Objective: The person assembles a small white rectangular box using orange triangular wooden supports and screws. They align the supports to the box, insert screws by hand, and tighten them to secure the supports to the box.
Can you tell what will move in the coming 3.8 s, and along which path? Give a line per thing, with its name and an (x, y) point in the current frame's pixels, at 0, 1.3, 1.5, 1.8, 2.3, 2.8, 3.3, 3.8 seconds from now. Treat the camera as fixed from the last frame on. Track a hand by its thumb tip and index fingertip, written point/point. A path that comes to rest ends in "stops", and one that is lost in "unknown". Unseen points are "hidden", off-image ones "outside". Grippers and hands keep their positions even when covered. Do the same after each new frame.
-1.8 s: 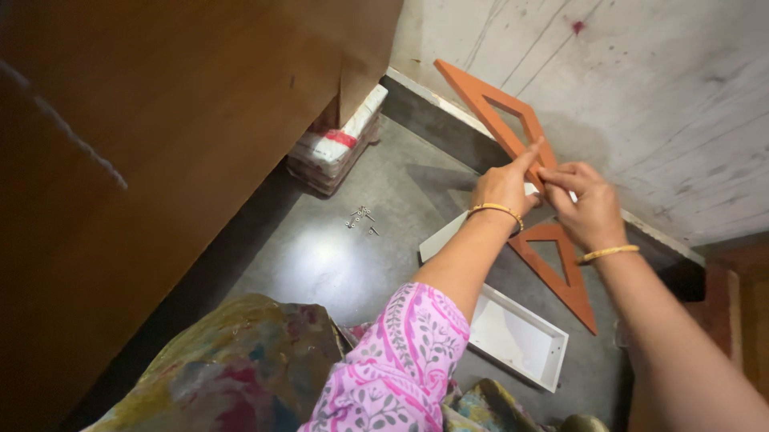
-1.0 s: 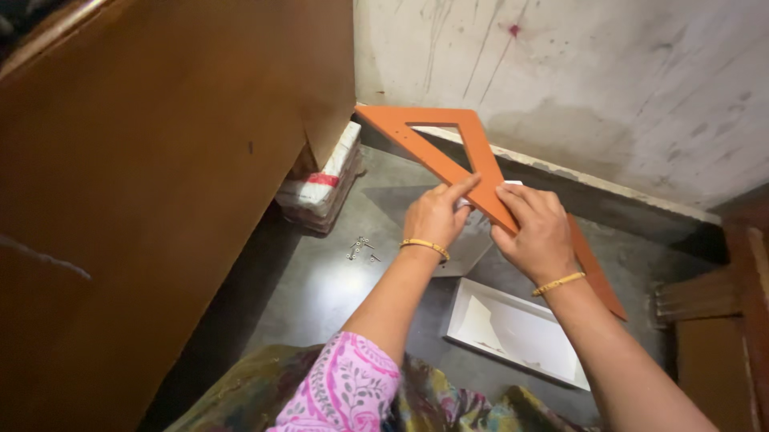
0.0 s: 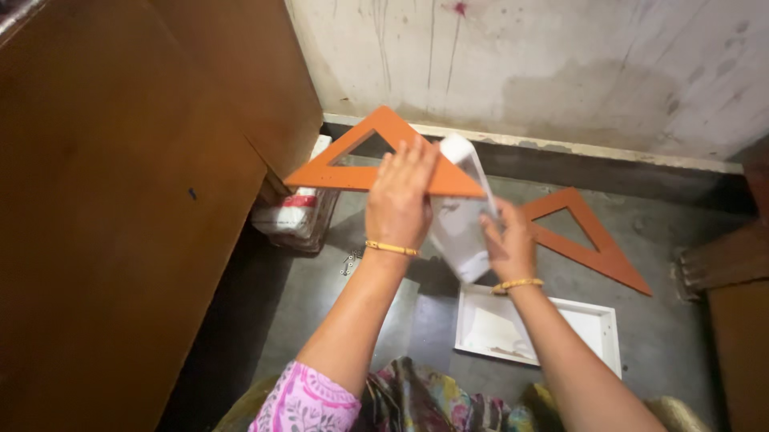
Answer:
orange triangular wooden support: (379, 156) (427, 249) (430, 246) (429, 246) (427, 254) (417, 231) (422, 235) (415, 256)
long white rectangular box: (463, 214) (467, 135) (474, 135) (482, 142) (518, 197) (547, 218) (559, 261) (518, 295)
left hand: (417, 180)/(431, 143) (392, 218)/(392, 220) (400, 216)/(396, 215) (407, 220)/(400, 214) (419, 231)/(414, 214) (433, 239)/(417, 213) (431, 260)/(417, 222) (420, 278)/(399, 241)
right hand: (485, 221)/(496, 203) (378, 278)/(377, 269) (378, 273)/(379, 266) (381, 273)/(379, 269) (382, 297)/(384, 301) (512, 298)/(501, 293) (465, 222)/(461, 221) (437, 262)/(434, 262)

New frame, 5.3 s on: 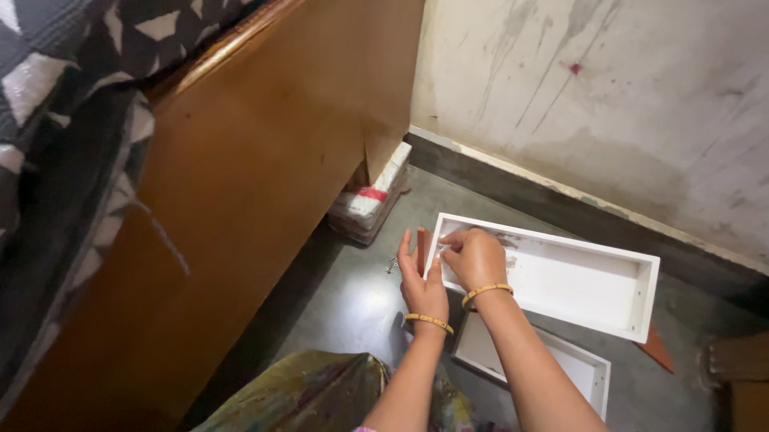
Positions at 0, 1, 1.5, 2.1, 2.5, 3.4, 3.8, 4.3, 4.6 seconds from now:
left hand: (435, 260)/(407, 232) (436, 266)/(412, 238) (437, 266)/(415, 239) stops
right hand: (447, 253)/(445, 242) (446, 254)/(449, 248) (446, 254)/(452, 249) (450, 246)/(448, 251) (451, 254)/(452, 249) (465, 256)/(453, 251) stops

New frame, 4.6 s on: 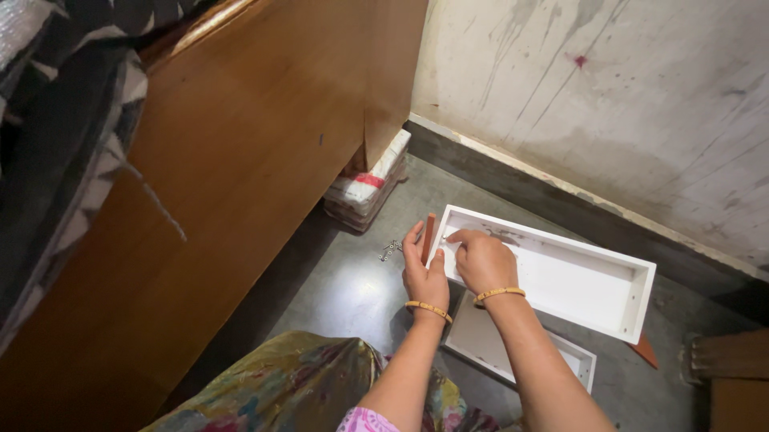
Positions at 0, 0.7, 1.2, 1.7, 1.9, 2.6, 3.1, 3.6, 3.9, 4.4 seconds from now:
orange triangular wooden support: (428, 239) (428, 236) (428, 238) (428, 238) (432, 238) (432, 238) (425, 232) (419, 239) (427, 248) (454, 250)
long white rectangular box: (544, 271) (545, 268) (545, 270) (545, 270) (548, 274) (550, 272) (549, 246) (538, 248) (528, 244) (521, 270)
small metal screw: (445, 238) (447, 233) (447, 235) (449, 236) (452, 237) (464, 231) (474, 226) stops
left hand: (439, 251)/(419, 223) (439, 251)/(420, 222) (440, 252)/(420, 223) (440, 253)/(420, 223) (443, 252)/(422, 223) (443, 251)/(424, 223) (444, 241)/(410, 214) (434, 253)/(410, 222) (434, 253)/(409, 228) (447, 266)/(437, 230)
right hand: (463, 246)/(452, 236) (463, 245)/(453, 233) (465, 245)/(455, 232) (466, 245)/(456, 234) (451, 242)/(452, 235) (451, 235)/(450, 236) (453, 263)/(453, 260) (443, 270)/(444, 270) (446, 270)/(447, 271) (460, 279)/(467, 276)

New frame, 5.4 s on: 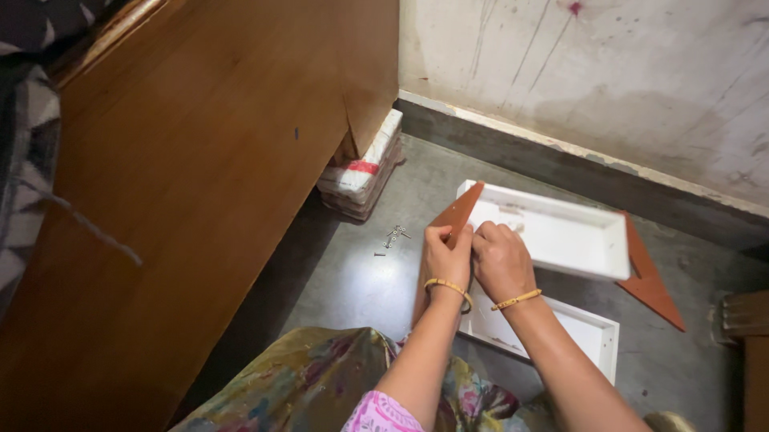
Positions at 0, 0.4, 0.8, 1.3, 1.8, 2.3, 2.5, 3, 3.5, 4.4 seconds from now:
orange triangular wooden support: (452, 223) (439, 210) (410, 216) (423, 204) (403, 163) (402, 161) (411, 171) (425, 203) stops
long white rectangular box: (547, 232) (549, 208) (528, 182) (496, 108) (533, 120) (536, 148) (544, 164) (558, 229) (554, 231) (551, 227)
left hand: (470, 226)/(449, 229) (451, 216)/(433, 225) (424, 221)/(412, 220) (397, 176)/(382, 174) (409, 154)/(397, 163) (413, 162)/(401, 158) (421, 174)/(411, 172) (437, 211)/(425, 200) (432, 213)/(422, 202) (431, 210)/(425, 202)
right hand: (475, 246)/(470, 244) (456, 249)/(456, 245) (448, 256)/(446, 248) (424, 284)/(420, 278) (390, 242)/(392, 243) (392, 253)/(398, 250) (420, 281)/(428, 273) (452, 211)/(457, 210) (435, 218)/(445, 218) (439, 221)/(447, 215)

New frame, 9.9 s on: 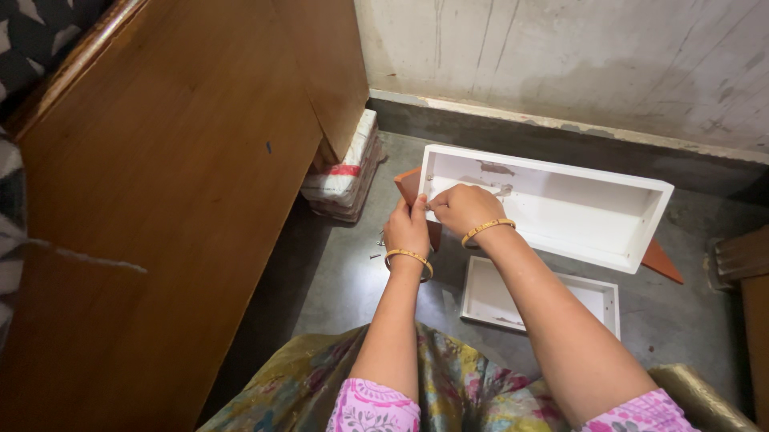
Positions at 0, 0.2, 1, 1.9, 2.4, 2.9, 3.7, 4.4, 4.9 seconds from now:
right hand: (438, 208)/(434, 213) (442, 205)/(435, 204) (443, 203)/(435, 200) (442, 204)/(433, 198) (442, 204)/(432, 200) (444, 207)/(433, 202) (430, 207)/(433, 204) (427, 202)/(433, 210) (437, 195)/(437, 190)

